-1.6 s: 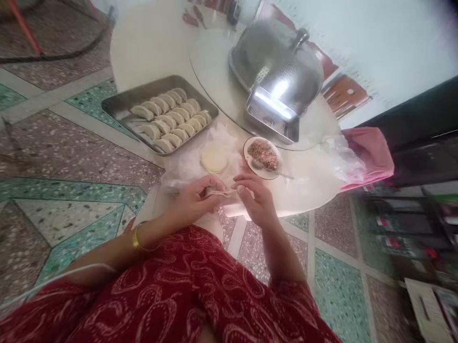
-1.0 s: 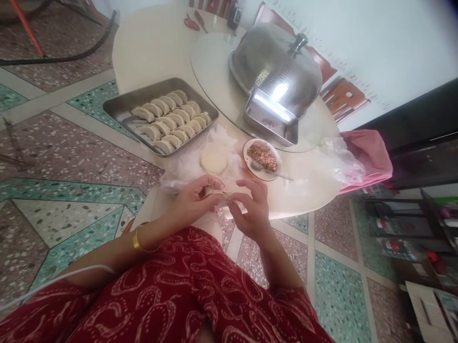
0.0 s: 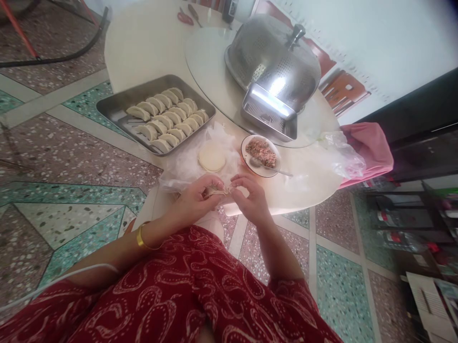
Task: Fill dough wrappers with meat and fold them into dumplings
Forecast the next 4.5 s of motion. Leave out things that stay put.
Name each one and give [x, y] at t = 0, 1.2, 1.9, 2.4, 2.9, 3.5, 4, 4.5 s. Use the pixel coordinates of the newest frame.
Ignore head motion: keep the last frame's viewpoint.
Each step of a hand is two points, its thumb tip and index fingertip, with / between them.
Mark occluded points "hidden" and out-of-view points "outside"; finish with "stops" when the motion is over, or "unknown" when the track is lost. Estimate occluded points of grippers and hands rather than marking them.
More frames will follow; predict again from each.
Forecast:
pale crescent-shaped dumpling: [220, 191] [216, 188] [221, 192] [229, 208] [232, 216] [239, 221] stops
left hand: [221, 196]/[221, 191] [222, 190]/[222, 182] [227, 191]/[224, 190] [232, 210]/[233, 212] [236, 218]/[235, 218] [240, 228]/[245, 220] [235, 223]/[235, 217] [242, 230]/[237, 215]
right hand: [232, 189]/[230, 190] [234, 193]/[225, 182] [230, 194]/[227, 192] [247, 183]/[223, 169] [238, 188]/[228, 178] [254, 191]/[236, 179] [249, 190]/[234, 178] [257, 193]/[236, 179]

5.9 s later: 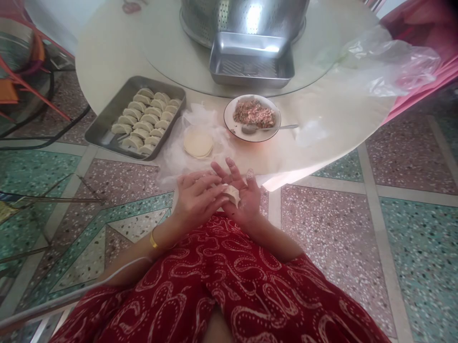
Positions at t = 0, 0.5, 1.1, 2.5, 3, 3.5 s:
left hand: [224, 195]/[227, 190] [223, 198]/[224, 190] [220, 196]/[219, 193] [220, 190]/[223, 187] [225, 194]/[227, 192] [228, 202]/[229, 200]
right hand: [247, 170]/[226, 160] [249, 171]/[228, 160] [259, 177]/[239, 161] [252, 168]/[234, 157] [240, 169]/[221, 162] unknown

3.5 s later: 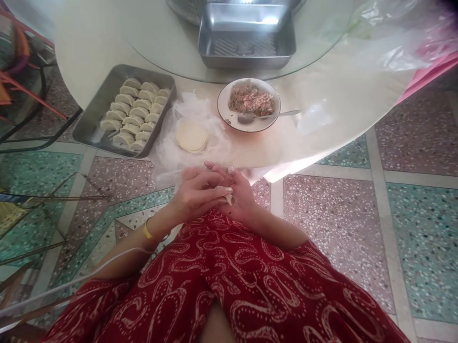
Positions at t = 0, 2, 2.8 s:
pale crescent-shaped dumpling: [228, 196] [225, 193] [203, 193]
left hand: [225, 198]/[227, 195] [219, 197]/[219, 188] [200, 192]/[212, 183]

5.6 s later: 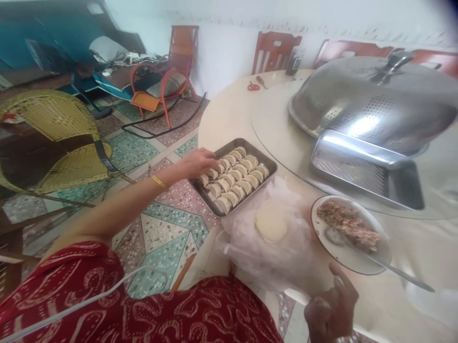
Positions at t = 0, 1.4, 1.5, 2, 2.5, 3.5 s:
left hand: [212, 166]/[217, 165] [232, 155]/[241, 154] [234, 156]/[242, 157] [238, 161]/[242, 164] [230, 169]/[231, 173] [228, 188]/[235, 191]
right hand: [317, 299]/[335, 282] [315, 301]/[315, 281] [316, 302]/[322, 283] [316, 304]/[319, 282] [317, 301]/[328, 283] [317, 297]/[322, 279]

